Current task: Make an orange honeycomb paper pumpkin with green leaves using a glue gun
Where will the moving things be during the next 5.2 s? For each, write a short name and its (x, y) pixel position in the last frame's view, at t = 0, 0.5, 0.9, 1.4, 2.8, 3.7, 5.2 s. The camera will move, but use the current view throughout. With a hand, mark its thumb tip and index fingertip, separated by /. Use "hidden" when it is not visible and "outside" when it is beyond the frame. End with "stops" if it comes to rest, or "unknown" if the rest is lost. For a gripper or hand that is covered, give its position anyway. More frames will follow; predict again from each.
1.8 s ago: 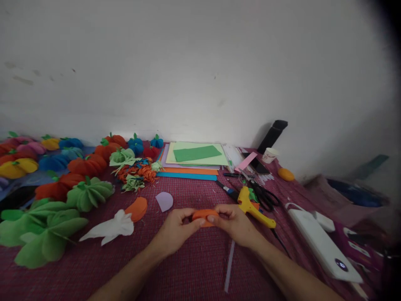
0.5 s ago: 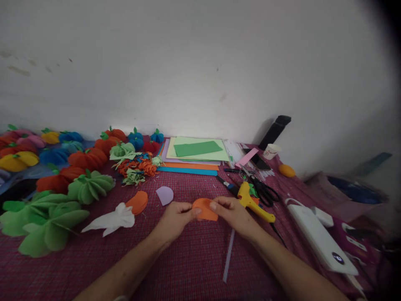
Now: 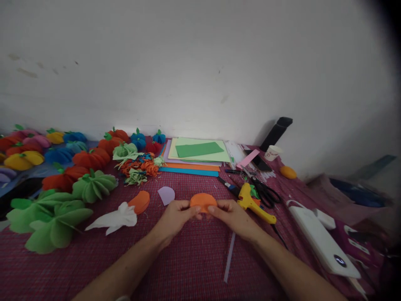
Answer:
orange honeycomb paper pumpkin body: (204, 202) (202, 199) (224, 250) (228, 258) (191, 190) (200, 195) (203, 211)
left hand: (201, 206)/(201, 214) (200, 207)/(202, 208) (215, 250)/(218, 249) (215, 254)/(221, 253) (190, 192)/(193, 193) (195, 195)/(198, 199) (203, 205)/(206, 206)
right hand: (211, 206)/(209, 215) (229, 189)/(226, 194) (233, 188)/(228, 195) (228, 189)/(223, 197) (195, 236)/(190, 217) (201, 223)/(201, 207) (207, 213)/(213, 225)

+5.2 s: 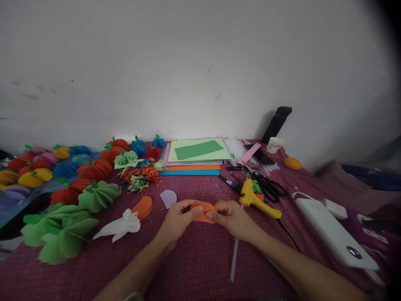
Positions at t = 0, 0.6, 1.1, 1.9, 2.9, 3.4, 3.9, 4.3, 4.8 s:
orange honeycomb paper pumpkin body: (203, 212) (203, 220) (204, 207) (205, 207) (204, 199) (201, 209) (201, 218) stops
left hand: (203, 206)/(206, 206) (204, 209)/(208, 212) (204, 210)/(205, 215) (205, 214)/(206, 224) (203, 208)/(198, 190) (205, 211)/(207, 213) (207, 217)/(210, 223) stops
right hand: (207, 213)/(215, 225) (207, 211)/(214, 223) (205, 216)/(209, 226) (206, 219)/(207, 227) (211, 207)/(215, 217) (204, 220)/(211, 226) (201, 225)/(211, 233) (201, 228)/(211, 233) (201, 229)/(213, 235)

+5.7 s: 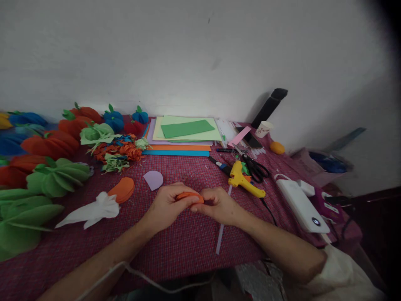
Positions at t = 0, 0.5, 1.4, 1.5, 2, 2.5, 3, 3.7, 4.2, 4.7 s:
orange honeycomb paper pumpkin body: (190, 196) (190, 198) (193, 189) (194, 186) (194, 187) (189, 186) (192, 188) (191, 190) (190, 186) (192, 183)
left hand: (196, 198)/(201, 200) (197, 200)/(201, 201) (192, 192)/(189, 199) (192, 190)/(194, 184) (188, 182)/(196, 189) (193, 188)/(196, 182) (195, 193)/(196, 183) (185, 196)/(194, 184) (188, 193)/(193, 180) (186, 190)/(187, 184)
right hand: (192, 208)/(202, 213) (191, 209)/(203, 214) (196, 197)/(197, 202) (197, 194)/(199, 199) (198, 194)/(190, 183) (201, 192)/(196, 180) (202, 191)/(193, 181) (208, 179)/(201, 183) (203, 188)/(197, 186) (204, 187)/(201, 186)

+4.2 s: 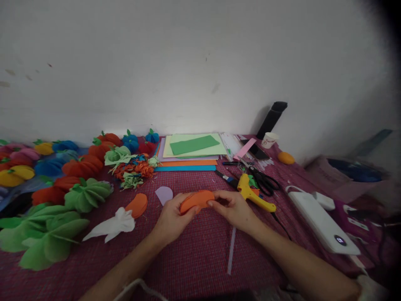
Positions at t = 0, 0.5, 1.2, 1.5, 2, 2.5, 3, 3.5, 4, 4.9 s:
orange honeycomb paper pumpkin body: (197, 201) (199, 198) (204, 198) (204, 197) (199, 201) (203, 204) (201, 195) (212, 195) (207, 200) (202, 200)
left hand: (197, 207)/(200, 195) (194, 204)/(194, 199) (199, 214)/(197, 194) (197, 213)/(196, 194) (197, 210)/(197, 192) (198, 213)/(200, 192) (189, 200)/(190, 188) (197, 215)/(195, 189) (204, 213)/(199, 189) (195, 204)/(195, 204)
right hand: (210, 203)/(205, 201) (211, 201)/(208, 200) (212, 199)/(210, 200) (213, 198)/(210, 200) (207, 206)/(205, 206) (205, 217)/(201, 203) (215, 197)/(208, 199) (218, 194)/(209, 189) (210, 200)/(203, 193) (215, 190)/(205, 194)

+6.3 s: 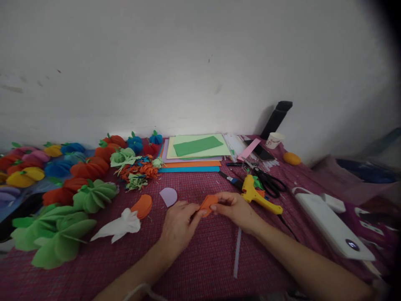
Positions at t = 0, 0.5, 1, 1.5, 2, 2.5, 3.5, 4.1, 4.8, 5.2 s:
orange honeycomb paper pumpkin body: (208, 204) (207, 198) (205, 199) (205, 199) (201, 200) (204, 200) (205, 197) (205, 195) (205, 195) (208, 198)
left hand: (202, 211)/(201, 216) (207, 215)/(202, 193) (205, 212)/(201, 192) (200, 209)/(203, 195) (191, 197)/(198, 208) (195, 204)/(199, 193) (198, 203)/(199, 207) (197, 201)/(195, 212) (197, 202)/(198, 209) (198, 203)/(199, 210)
right hand: (211, 207)/(208, 204) (212, 202)/(208, 197) (215, 198)/(205, 193) (214, 200)/(205, 194) (216, 197)/(207, 192) (219, 195)/(215, 191) (217, 203)/(211, 197) (220, 198)/(214, 186) (217, 202)/(215, 185) (218, 201)/(218, 187)

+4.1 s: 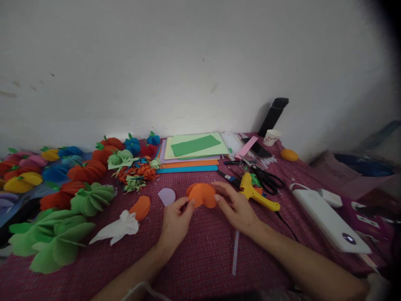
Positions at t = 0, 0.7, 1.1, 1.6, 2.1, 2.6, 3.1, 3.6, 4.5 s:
left hand: (194, 201)/(193, 212) (194, 201)/(196, 209) (195, 203)/(196, 210) (196, 202)/(197, 209) (194, 200)/(197, 203) (196, 204)/(199, 201) (199, 208)/(201, 202) (195, 205)/(197, 191) (194, 203)/(196, 209)
right hand: (217, 197)/(211, 185) (214, 201)/(212, 184) (215, 200)/(215, 186) (213, 204)/(210, 202) (217, 197)/(219, 210) (216, 197)/(220, 209) (215, 197)/(219, 210) (214, 200)/(215, 212) (214, 205)/(203, 199)

